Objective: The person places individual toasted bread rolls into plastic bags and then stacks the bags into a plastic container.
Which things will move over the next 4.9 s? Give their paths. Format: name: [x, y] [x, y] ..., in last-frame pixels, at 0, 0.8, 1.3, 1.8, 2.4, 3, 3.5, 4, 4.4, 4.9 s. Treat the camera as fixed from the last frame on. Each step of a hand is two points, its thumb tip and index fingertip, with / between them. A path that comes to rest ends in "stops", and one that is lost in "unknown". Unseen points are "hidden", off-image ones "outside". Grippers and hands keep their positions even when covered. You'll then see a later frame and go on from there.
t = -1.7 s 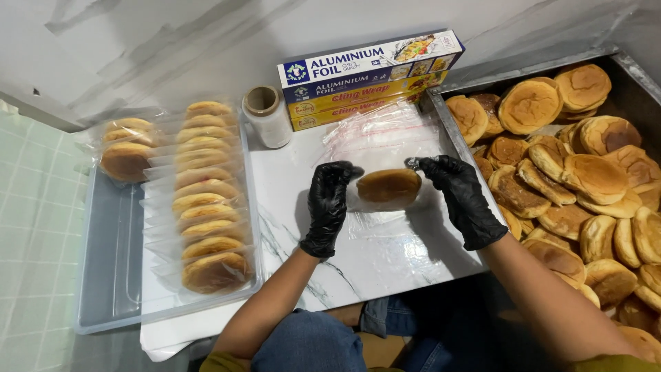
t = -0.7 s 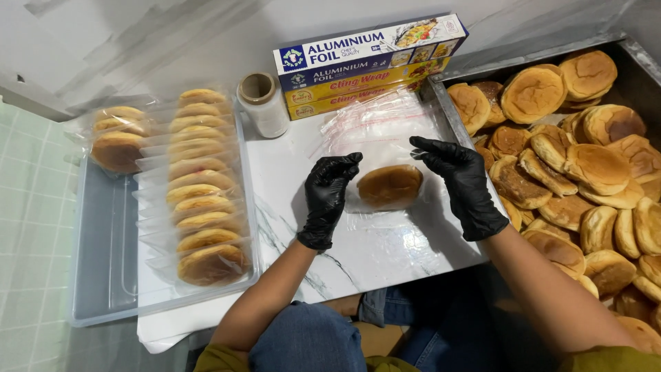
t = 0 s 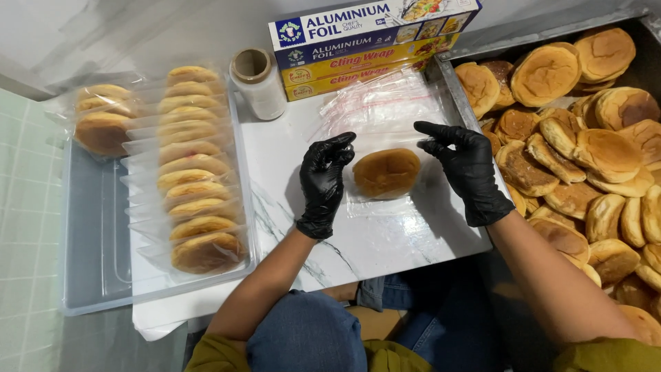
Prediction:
toasted bread roll in a clear bag: [386, 174] [390, 172] [400, 177] [399, 177] [394, 167] [378, 152] [391, 168] [407, 149] [405, 153] [391, 163]
left hand: [362, 149]/[352, 143] [352, 153]/[349, 145] [362, 148]/[355, 153] [380, 175]/[363, 145] [377, 172]/[364, 150] [364, 157]/[350, 143] [378, 172]/[365, 154] [381, 177]/[375, 158] [366, 168]/[367, 151] [329, 152]/[321, 125]
right hand: [415, 143]/[421, 120] [425, 132]/[420, 135] [438, 128]/[434, 139] [430, 134]/[429, 140] [438, 127]/[439, 126] [430, 140]/[428, 144] [413, 161]/[417, 127] [416, 149]/[429, 140] [410, 151]/[423, 139] [405, 163]/[402, 149]

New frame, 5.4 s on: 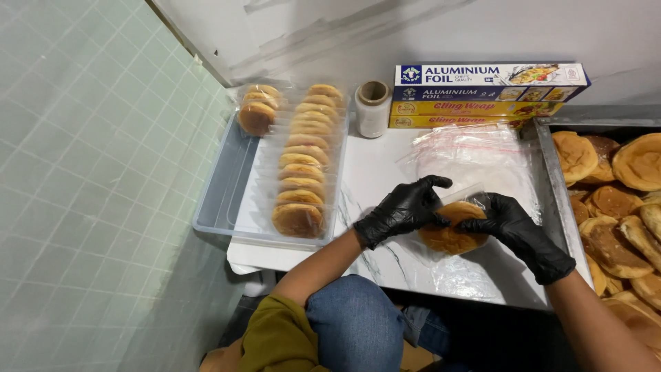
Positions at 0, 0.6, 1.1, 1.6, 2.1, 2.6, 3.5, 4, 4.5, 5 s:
toasted bread roll in a clear bag: [453, 227] [423, 196] [235, 100] [243, 120] [255, 125] [250, 125] [249, 126] [254, 133] stops
clear plastic bag: hidden hidden hidden hidden hidden hidden hidden [460, 192] [460, 192] [486, 198]
left hand: [443, 224]/[449, 185] [420, 190]/[427, 156] [222, 103]/[220, 83] [229, 118]/[229, 108] [249, 130]/[254, 111] [249, 117]/[227, 104] [269, 131]/[266, 130] [485, 208]/[481, 167] [483, 199]/[486, 172] [486, 200]/[497, 175]
right hand: [466, 230]/[464, 212] [483, 201]/[466, 178] [495, 193]/[468, 178] [490, 191]/[464, 182] [480, 203]/[452, 193] [485, 204]/[458, 193] [490, 199]/[475, 190] [510, 192]/[502, 184] [507, 176]/[507, 175] [513, 178]/[571, 159]

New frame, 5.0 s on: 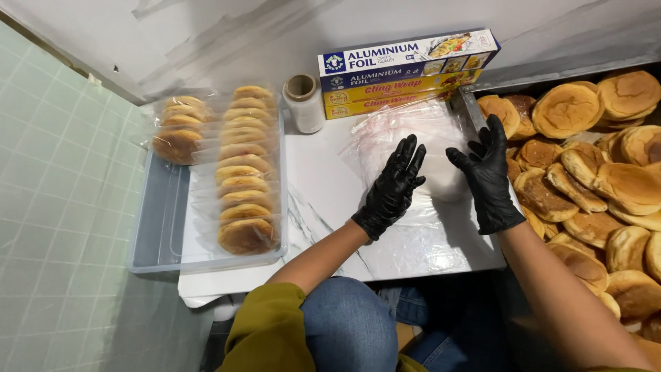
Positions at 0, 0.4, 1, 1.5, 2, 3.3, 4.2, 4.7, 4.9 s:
clear plastic bag: [426, 172] [431, 175] [423, 189] [425, 192] [415, 206] [423, 209] [429, 220] stops
left hand: [425, 175]/[429, 149] [427, 190]/[429, 154] [412, 175]/[398, 144] [411, 171]/[397, 155] [398, 182]/[412, 152] [410, 176]/[405, 165] [390, 176]/[391, 167] [379, 162]/[387, 166] [379, 165]/[385, 171]
right hand: [444, 148]/[491, 119] [453, 155]/[480, 126] [441, 162]/[453, 154] [461, 154]/[474, 145] [428, 180]/[437, 146] [451, 154]/[454, 150] [457, 161]/[449, 160] [446, 167]/[448, 169] [452, 169]/[448, 171]

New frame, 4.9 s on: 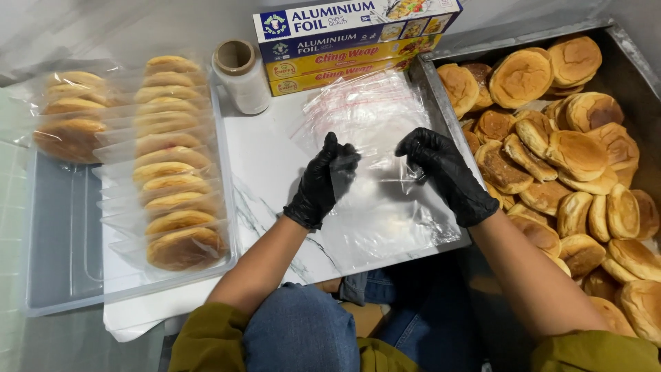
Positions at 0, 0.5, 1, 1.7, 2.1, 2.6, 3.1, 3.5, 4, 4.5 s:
clear plastic bag: [390, 200] [388, 172] [406, 185] [398, 193] [394, 194] [387, 193] [375, 195] stops
toasted bread roll: [521, 77] [521, 77] [521, 77] [521, 77] [521, 77] [521, 77] [521, 77] [521, 79] [549, 69] [536, 81]
left hand: [333, 143]/[340, 149] [368, 148]/[380, 153] [362, 148]/[383, 126] [363, 152]/[362, 153] [361, 153]/[360, 147] [358, 155]/[358, 143] [351, 160]/[352, 146] [348, 163]/[349, 149] [352, 158]/[356, 140] [346, 150]/[362, 132]
right hand: [412, 145]/[408, 148] [448, 120]/[441, 123] [443, 129]/[429, 130] [428, 129]/[414, 132] [420, 135]/[413, 125] [443, 123]/[433, 111] [534, 90]/[546, 86] [502, 84]/[557, 86] [539, 83]/[558, 73] [539, 92]/[532, 87]

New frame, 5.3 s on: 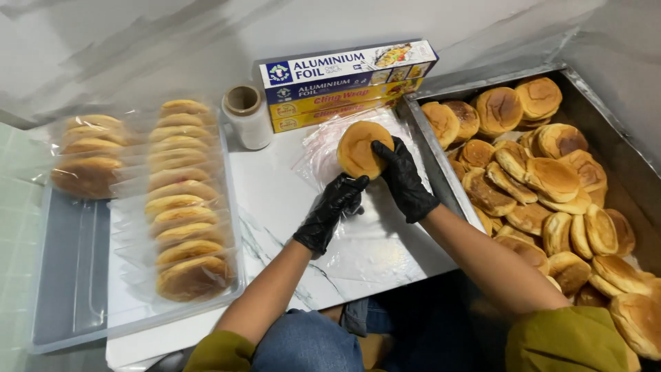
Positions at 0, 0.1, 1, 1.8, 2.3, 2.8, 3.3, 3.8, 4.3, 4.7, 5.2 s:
clear plastic bag: [370, 229] [368, 228] [372, 230] [374, 229] [375, 232] [371, 229] [373, 228] [376, 233] [378, 231] [378, 231] [389, 228]
toasted bread roll: [365, 150] [364, 148] [377, 154] [400, 156] [408, 159] [400, 173] [418, 161] [414, 166] [403, 172] [402, 172] [455, 136]
left hand: [364, 180]/[362, 185] [363, 180]/[360, 185] [362, 183]/[354, 195] [356, 170]/[359, 178] [362, 177]/[362, 181] [363, 174]/[360, 177] [350, 176]/[356, 183] [364, 183]/[364, 182] [372, 181]/[364, 180] [368, 179]/[363, 182] [380, 191]/[377, 182]
right hand: [369, 143]/[376, 137] [367, 144]/[373, 138] [358, 157]/[367, 131] [394, 157]/[393, 151] [389, 169]/[396, 154] [376, 186]/[376, 176] [392, 173]/[394, 157] [392, 176]/[392, 163] [379, 190]/[380, 150] [383, 205]/[379, 151] [428, 138]/[429, 136]

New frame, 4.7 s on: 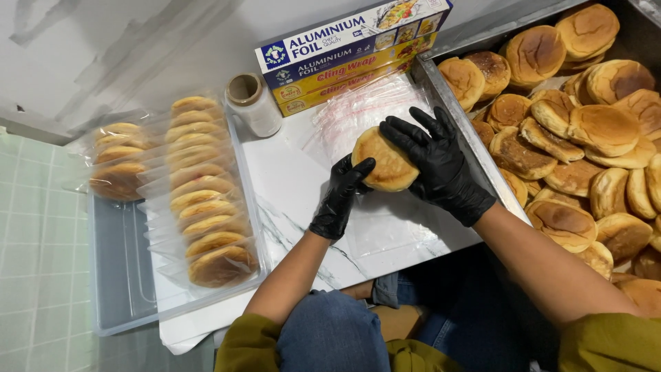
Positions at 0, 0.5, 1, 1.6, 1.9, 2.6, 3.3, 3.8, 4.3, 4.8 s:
clear plastic bag: [389, 214] [403, 208] [398, 217] [400, 203] [403, 202] [400, 203] [398, 197] [398, 191] stops
toasted bread roll: [385, 158] [436, 111] [417, 120] [402, 134] [401, 140] [403, 158] [404, 160] [398, 166] [395, 177] [395, 181]
left hand: [374, 160]/[371, 162] [390, 170]/[387, 160] [395, 181]/[396, 180] [372, 163]/[373, 165] [371, 163]/[375, 166] [365, 161]/[366, 164] [369, 157]/[360, 149] [392, 176]/[381, 157] stops
right hand: [391, 186]/[384, 128] [441, 106]/[447, 102] [419, 130]/[427, 108] [416, 120]/[415, 95] [411, 128]/[405, 99] [404, 145]/[398, 117] [404, 153]/[402, 122] [402, 147]/[395, 128] [400, 152]/[394, 137] [399, 165]/[398, 144]

